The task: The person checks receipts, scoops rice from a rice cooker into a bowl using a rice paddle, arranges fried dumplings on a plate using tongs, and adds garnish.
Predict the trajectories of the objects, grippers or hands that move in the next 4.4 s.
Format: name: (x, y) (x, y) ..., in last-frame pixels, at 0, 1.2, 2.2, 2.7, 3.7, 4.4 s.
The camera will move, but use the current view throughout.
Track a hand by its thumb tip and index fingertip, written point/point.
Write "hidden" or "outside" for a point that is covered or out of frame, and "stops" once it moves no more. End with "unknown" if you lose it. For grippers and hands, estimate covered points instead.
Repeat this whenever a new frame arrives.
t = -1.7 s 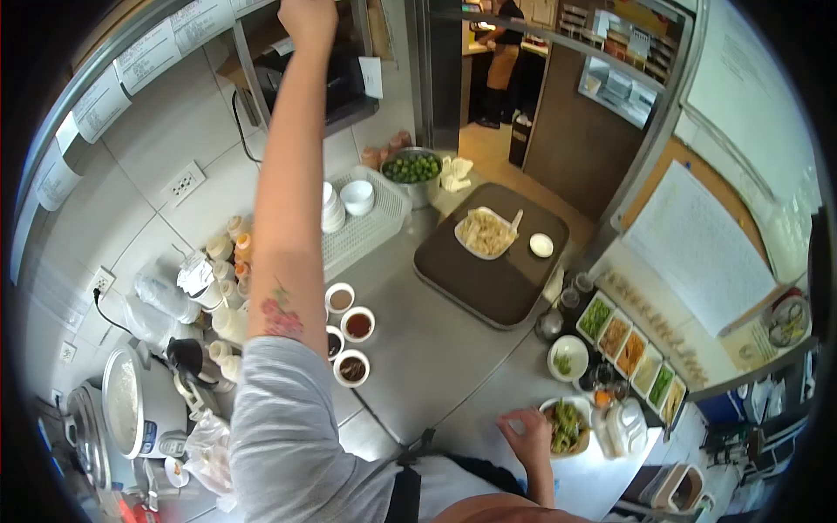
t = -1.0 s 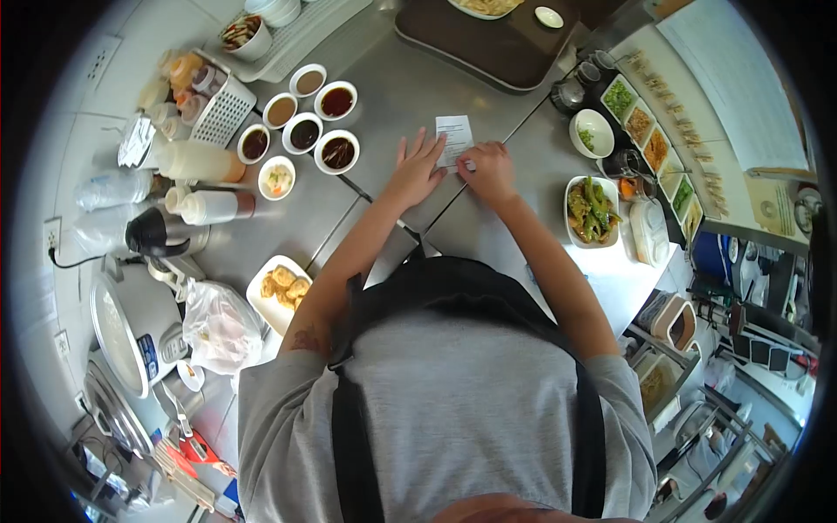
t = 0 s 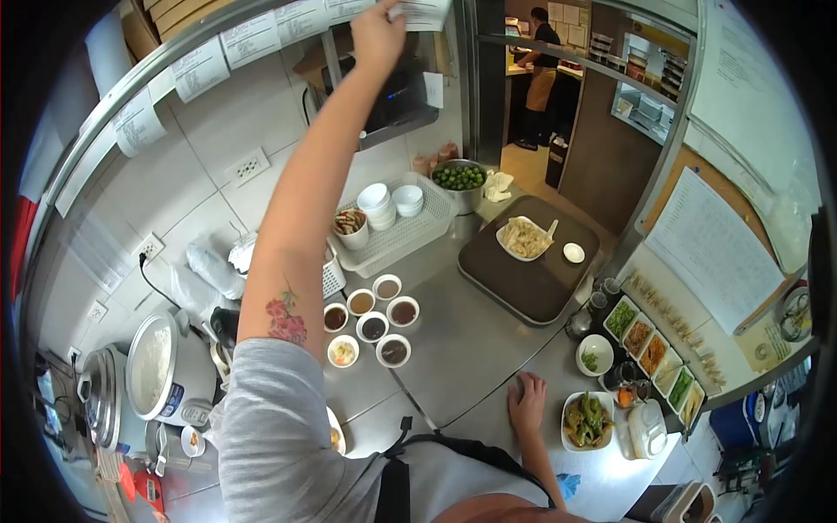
small white paper receipt: (424, 13) (408, 4) (408, 4) (408, 4) hidden hidden
white printed order receipt: hidden (455, 108) (372, 357) (299, 414) outside hidden
left hand: (401, 19)/outside (450, 157)/(464, 136) (90, 165)/(87, 155) (279, 416)/(274, 397) outside unknown
right hand: (514, 388)/(524, 375) (502, 359)/(513, 343) (371, 362)/(368, 352) (300, 421)/(294, 413) outside unknown

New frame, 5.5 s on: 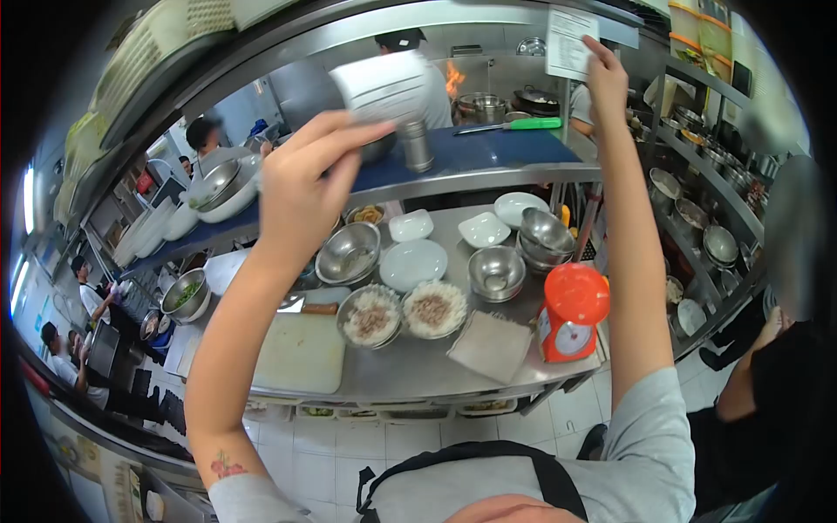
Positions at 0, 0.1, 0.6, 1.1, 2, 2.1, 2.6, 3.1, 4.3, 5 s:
white printed order receipt: (385, 89) (500, 36) (562, 31) (539, 44) (547, 46) (543, 34) hidden hidden hidden hidden
white printed order receipt: (572, 44) (597, 48) (610, 43) (610, 43) hidden hidden hidden hidden hidden hidden
left hand: (349, 150)/(382, 122) (463, 77)/(493, 59) (545, 31)/(541, 14) (521, 41)/(515, 17) unknown
right hand: (589, 54)/(580, 34) (614, 60)/(609, 43) (654, 81)/(655, 66) (566, 43)/(556, 33) (563, 32)/(564, 24) (560, 20)/(562, 13) (300, 473)/(291, 460) outside outside unknown

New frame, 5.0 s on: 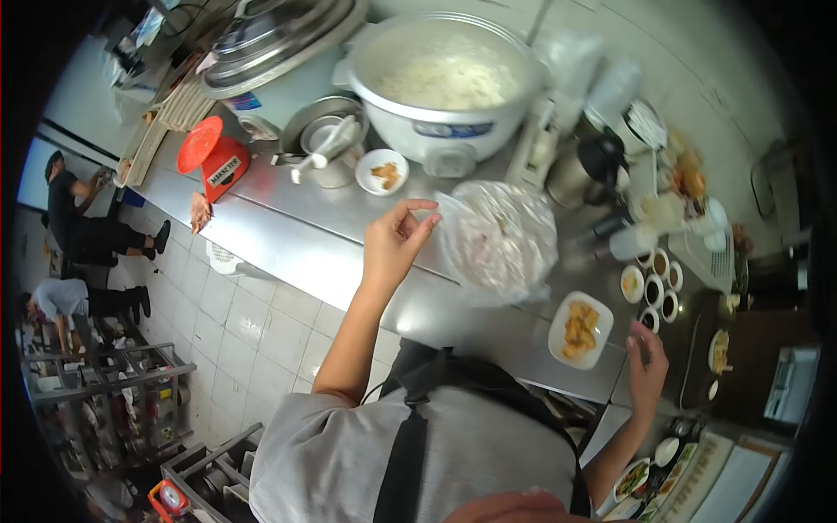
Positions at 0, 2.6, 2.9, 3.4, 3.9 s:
white rice bowl: (714, 219) (714, 219) (714, 217) (727, 221) (705, 170)
left hand: (436, 220)/(431, 210) (333, 142)/(316, 134) (330, 148)/(307, 134) (327, 152)/(298, 137) (551, 142)/(548, 124)
right hand: (630, 341)/(637, 324) (712, 266)/(712, 264) (717, 234)/(719, 230) (719, 223)/(727, 222) (708, 210)/(709, 199)

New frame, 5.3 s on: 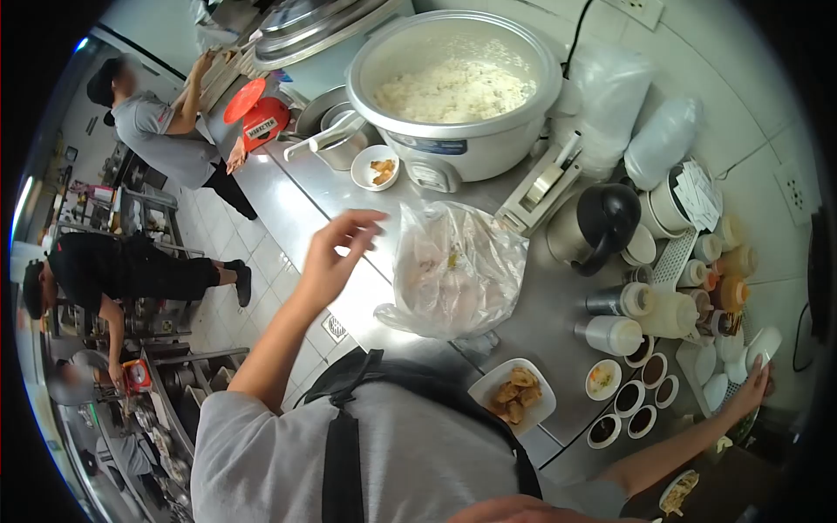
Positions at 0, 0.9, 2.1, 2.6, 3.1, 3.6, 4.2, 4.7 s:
white rice bowl: (762, 349) (211, 158) (385, 44) (400, 34) (400, 37) (393, 32) (389, 27) (376, 28)
white plastic rice paddle: (330, 135) (325, 133) (554, 120) (540, 113) (503, 110) (465, 109) (426, 106) (462, 90)
left hand: (374, 235)/(386, 220) (187, 157)/(212, 144) (352, 31)/(375, 28) (373, 21)/(390, 18) (374, 21)/(386, 14) (366, 20)/(371, 9) (349, 13)/(368, 10) (348, 15)/(356, 11)
right hand: (758, 358)/(763, 358) (312, 132)/(341, 117) (510, 117)/(513, 111) (505, 118)/(511, 113) (508, 94)/(510, 99) (467, 105)/(468, 106) (417, 103)/(425, 106) (442, 71)/(446, 85)

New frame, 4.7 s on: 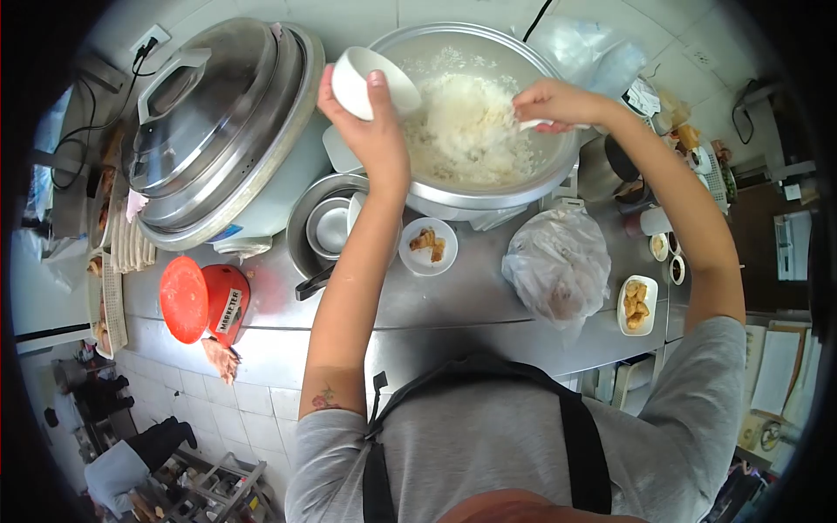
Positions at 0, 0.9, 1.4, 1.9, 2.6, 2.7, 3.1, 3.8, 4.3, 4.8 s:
white rice bowl: (375, 86) (434, 94) (428, 87) (400, 77) (392, 80) (392, 81) (399, 85) stops
white plastic rice paddle: (504, 122) (452, 80) (440, 97) (442, 137) (497, 140) (507, 100) (410, 80) (424, 136) (452, 159) (498, 54)
left hand: (375, 76)/(339, 70) (386, 58)/(437, 72) (374, 60)/(429, 65) (347, 68)/(387, 58) (348, 75)/(374, 62) (349, 76)/(373, 63) (364, 72)/(387, 64) stops
right hand: (515, 115)/(518, 127) (496, 75)/(476, 62) (516, 95)/(494, 68) (462, 129)/(457, 124) (515, 130)/(514, 141) (526, 100)/(525, 112) (468, 129)/(445, 88) (445, 135)/(436, 133) (479, 153)/(472, 151) (524, 67)/(518, 70)

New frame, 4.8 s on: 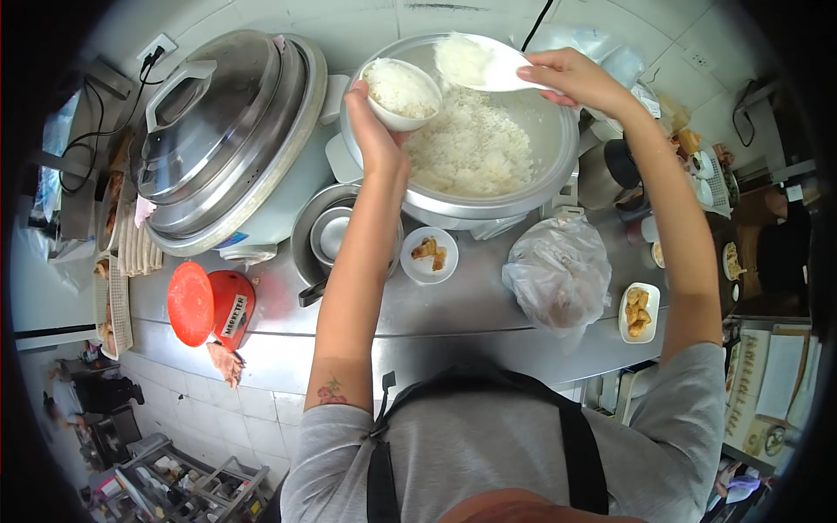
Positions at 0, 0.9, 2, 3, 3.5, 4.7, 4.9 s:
white rice bowl: (399, 94) (429, 103) (425, 105) (396, 343) (396, 325) (413, 331) (413, 331)
white plastic rice paddle: (494, 65) (450, 79) (440, 95) (358, 256) stops
domed steel rice cooker lid: (207, 115) (207, 115) (207, 115) (186, 132) (316, 47) (492, 121) (492, 121)
left hand: (357, 86)/(381, 74) (379, 78)/(422, 75) (374, 81)/(422, 74) (369, 343)/(377, 324) (368, 328)/(365, 309) (543, 388)/(544, 387) (606, 399)/(609, 396)
right hand: (519, 78)/(514, 81) (525, 101)/(491, 69) (504, 132)/(487, 89) (170, 111)/(172, 98) outside (646, 379)/(657, 368) (656, 387)/(666, 379)

